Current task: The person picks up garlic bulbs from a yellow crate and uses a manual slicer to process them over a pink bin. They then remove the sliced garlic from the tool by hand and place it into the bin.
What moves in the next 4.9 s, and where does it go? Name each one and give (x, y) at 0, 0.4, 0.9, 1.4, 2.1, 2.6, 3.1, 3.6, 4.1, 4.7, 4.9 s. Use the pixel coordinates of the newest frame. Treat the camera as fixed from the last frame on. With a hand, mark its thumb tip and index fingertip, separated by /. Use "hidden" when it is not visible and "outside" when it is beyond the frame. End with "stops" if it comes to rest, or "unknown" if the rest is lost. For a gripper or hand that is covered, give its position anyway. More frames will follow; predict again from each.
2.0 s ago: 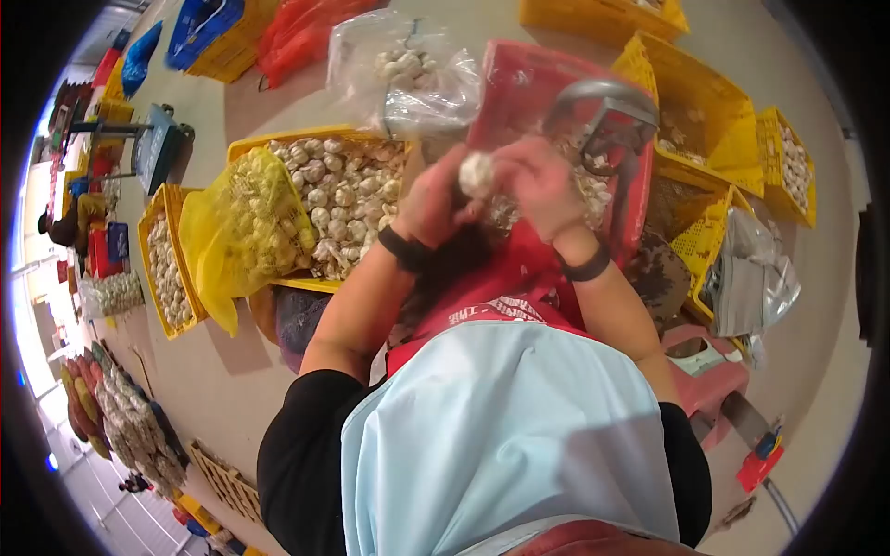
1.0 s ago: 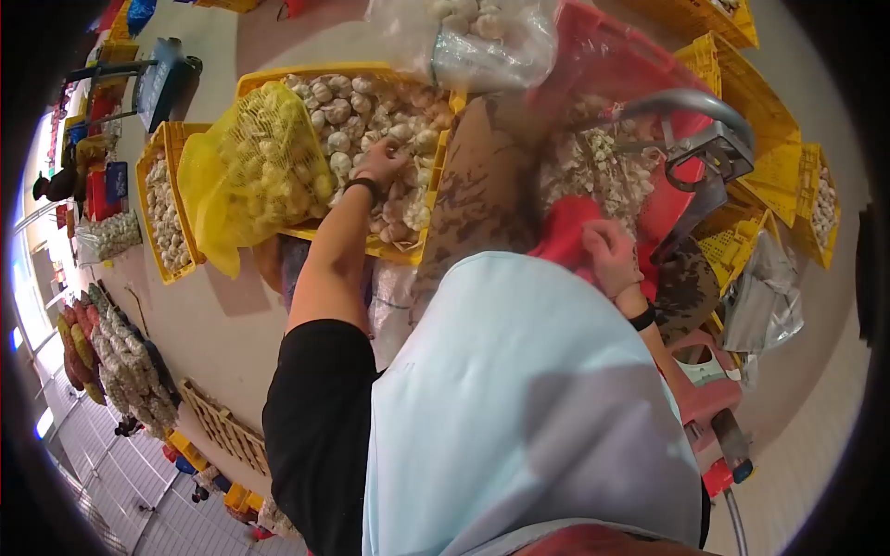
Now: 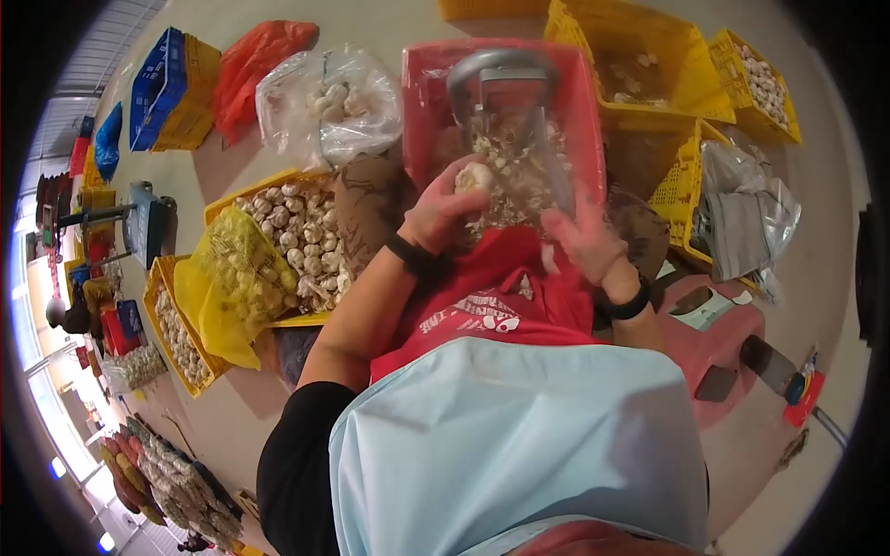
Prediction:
white garlic bulb: (474, 179) (500, 173) (501, 160) (502, 167) (492, 207) (489, 200) (485, 205) (491, 201) (496, 195) (486, 177) (492, 207)
left hand: (483, 185)/(490, 164) (519, 198)/(519, 156) (518, 172)/(518, 163) (514, 173)/(521, 158) (487, 192)/(496, 193) (472, 191)/(482, 199) (471, 186)/(483, 181) (488, 208)/(499, 205) (492, 166)/(508, 186) (487, 177)/(502, 170) (475, 184)/(497, 174)
right hand: (557, 213)/(562, 180) (556, 216)/(559, 186) (557, 219)/(563, 191) (536, 200)/(550, 169) (503, 198)/(498, 180) (501, 207)/(493, 181) (494, 221)/(491, 188) (506, 208)/(508, 196) (554, 207)/(556, 184) (537, 190)/(555, 154) (490, 224)/(491, 193)

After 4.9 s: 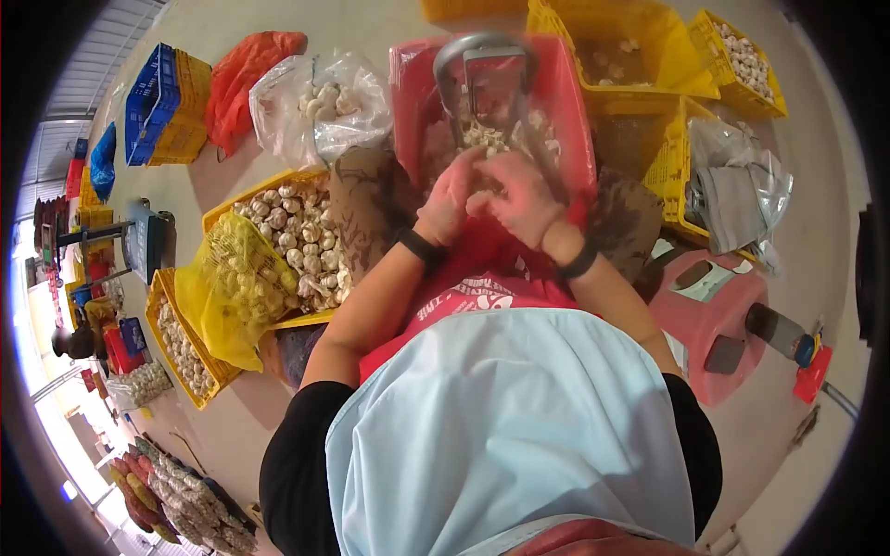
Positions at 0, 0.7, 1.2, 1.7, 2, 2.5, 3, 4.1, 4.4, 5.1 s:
white garlic bulb: (483, 182) (464, 192) (478, 205) (474, 212) (467, 209) (467, 204) (544, 225) hidden hidden hidden
white garlic bulb: hidden hidden hidden hidden hidden hidden hidden hidden (313, 258) (423, 201)
left hand: (465, 161)/(486, 153) (471, 195)/(465, 167) (474, 200)/(477, 181) (459, 181)/(466, 183) (452, 179)/(464, 186) (449, 179)/(463, 186) (450, 193)/(461, 178) (364, 279)/(355, 263) (302, 256)/(318, 247) (419, 204)/(438, 182)
right hand: (482, 198)/(481, 167) (478, 208)/(480, 156) (499, 180)/(489, 156) (483, 218)/(470, 190) (476, 213)/(462, 191) (483, 214)/(467, 180) (550, 233)/(544, 218) (584, 143)/(574, 134) (587, 148)/(578, 138) (441, 218)/(435, 196)

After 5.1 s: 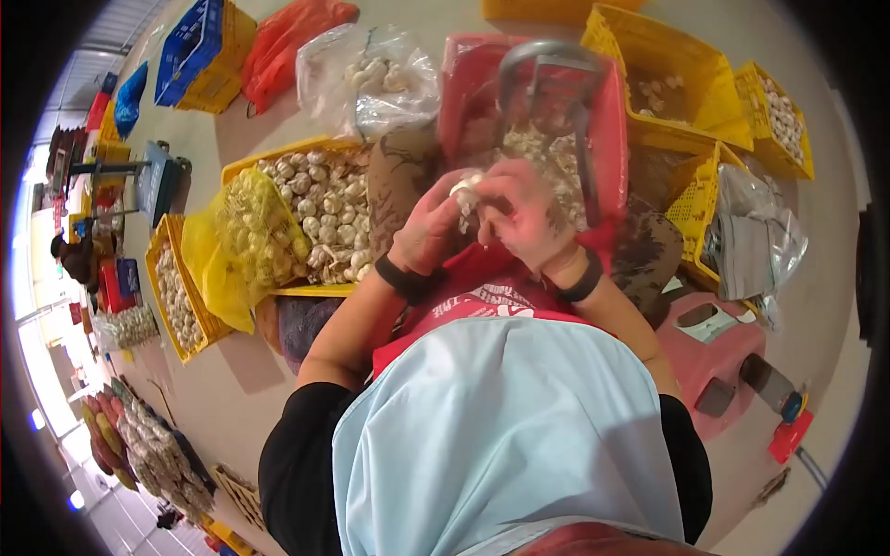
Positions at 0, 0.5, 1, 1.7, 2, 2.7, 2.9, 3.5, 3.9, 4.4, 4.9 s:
white garlic bulb: (470, 192) (513, 184) (528, 177) (529, 154) (540, 155) (543, 163) (547, 155) (543, 156) (548, 146) (537, 155) (510, 200)
metal lever slicer: (572, 114) (566, 121) (571, 119) (569, 118) (565, 117) (571, 117) (572, 116) (574, 120) (576, 125) (567, 133) (563, 122)
left hand: (467, 194)/(486, 176) (500, 165)/(525, 181) (516, 156)/(537, 175) (517, 137)/(539, 141) (527, 136)/(545, 141) (544, 181)/(537, 138) (553, 174)/(552, 133) (548, 180)/(560, 139) (550, 154)/(565, 138) (535, 154)/(551, 147) (518, 201)/(516, 181)
right hand: (484, 213)/(484, 189) (580, 211)/(601, 169) (597, 226)/(606, 197) (584, 221)/(599, 199) (574, 207)/(591, 191) (589, 227)/(599, 207) (587, 225)/(599, 208) (596, 236)/(602, 215) (589, 236)/(602, 216) (573, 205)/(589, 185) (526, 214)/(515, 180)

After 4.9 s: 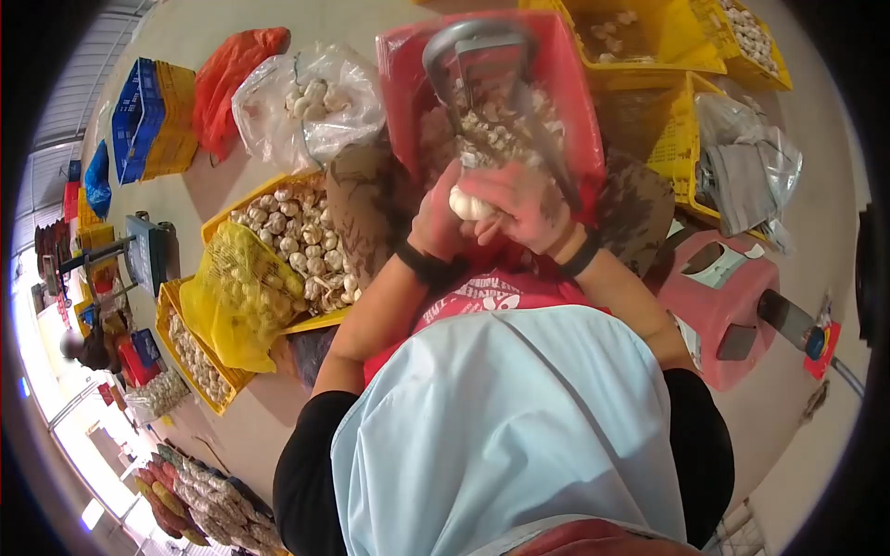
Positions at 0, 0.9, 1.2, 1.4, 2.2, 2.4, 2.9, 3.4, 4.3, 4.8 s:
white garlic bulb: (471, 202) (466, 207) (471, 207) (492, 191) (480, 204) (482, 191) (464, 192) (488, 189) (454, 195) (419, 186)
left hand: (482, 197)/(477, 175) (448, 179)/(478, 196) (477, 196)/(481, 200) (476, 190)/(479, 191) (459, 179)/(472, 178) (485, 202)/(486, 175) (480, 213)/(466, 170) (456, 194)/(457, 175) (426, 179)/(468, 196) (389, 167)/(430, 177)
right hand: (490, 214)/(466, 185) (496, 211)/(477, 202) (487, 214)/(473, 194) (499, 197)/(491, 169) (474, 218)/(476, 184) (488, 200)/(487, 183) (510, 191)/(511, 171) (497, 198)/(488, 172) (480, 186)/(472, 164) (485, 176)/(475, 156)

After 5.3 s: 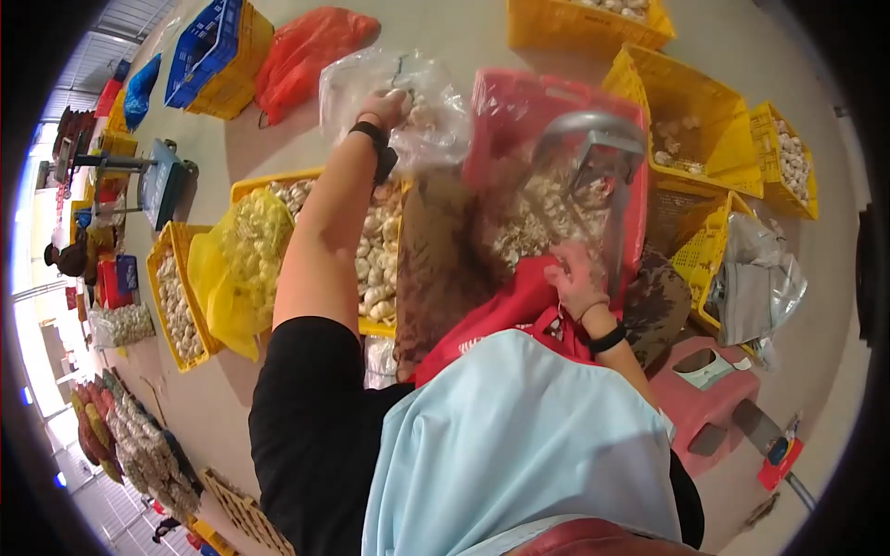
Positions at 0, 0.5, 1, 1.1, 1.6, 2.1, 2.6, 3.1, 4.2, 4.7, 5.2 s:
white garlic bulb: hidden hidden hidden (371, 291) (350, 269) (466, 228) (545, 240) (577, 236) (561, 254) (560, 238) (577, 217)
metal lever slicer: (612, 174) (612, 174) (612, 174) (612, 174) (612, 174) (612, 174) (616, 190) (592, 177) (606, 192) stops
left hand: (407, 91)/(397, 92) (397, 102)/(396, 86) (347, 272)/(348, 259) (369, 304)/(365, 281) (334, 263)/(352, 260) (435, 207)/(482, 202) (520, 209)/(553, 229) (573, 219)/(578, 236) (563, 279)/(561, 230) (567, 264)/(570, 214) (587, 237)/(589, 197)
right hand: (551, 270)/(554, 251) (549, 276)/(554, 259) (542, 276)/(544, 256) (541, 278)/(542, 258) (539, 281)/(539, 258) (604, 274)/(640, 251) (628, 308)/(632, 274) (592, 262)/(611, 235) (565, 267)/(562, 244) (603, 259)/(625, 233) (609, 270)/(622, 255)

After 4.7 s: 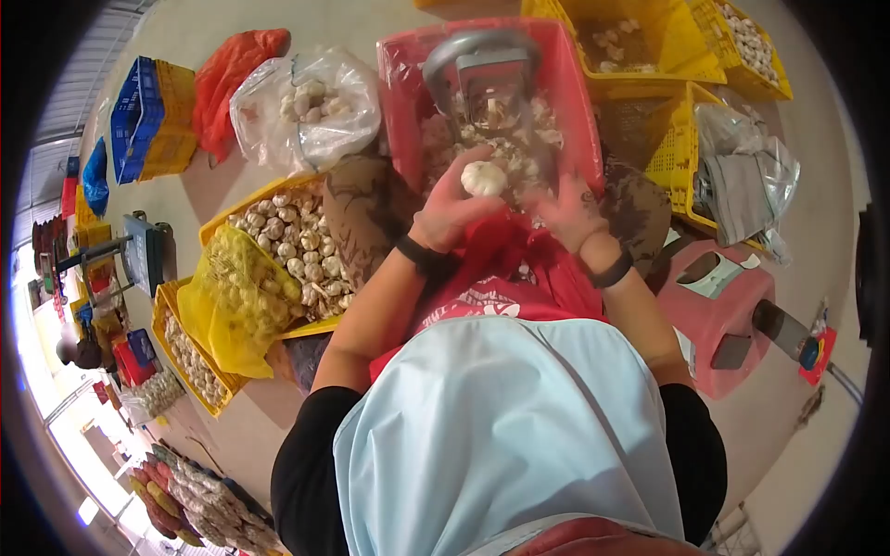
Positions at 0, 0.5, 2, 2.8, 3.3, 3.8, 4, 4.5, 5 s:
white garlic bulb: (483, 178) (489, 152) (474, 204) (493, 203) (430, 180) hidden hidden hidden hidden
left hand: (496, 202)/(490, 150) (503, 169)/(502, 126) (462, 175)/(484, 178) (468, 192)/(468, 184) (422, 183)/(441, 169) (300, 191)/(289, 171) (309, 279)/(304, 252) (370, 278)/(368, 244) (366, 250)/(361, 246)
right hand: (538, 186)/(556, 151) (545, 196)/(558, 176) (465, 229)/(468, 180) (494, 220)/(491, 174) (505, 193)/(491, 194) (501, 211)/(504, 189) (496, 213)/(499, 177) (477, 220)/(476, 194) (498, 228)/(495, 203)

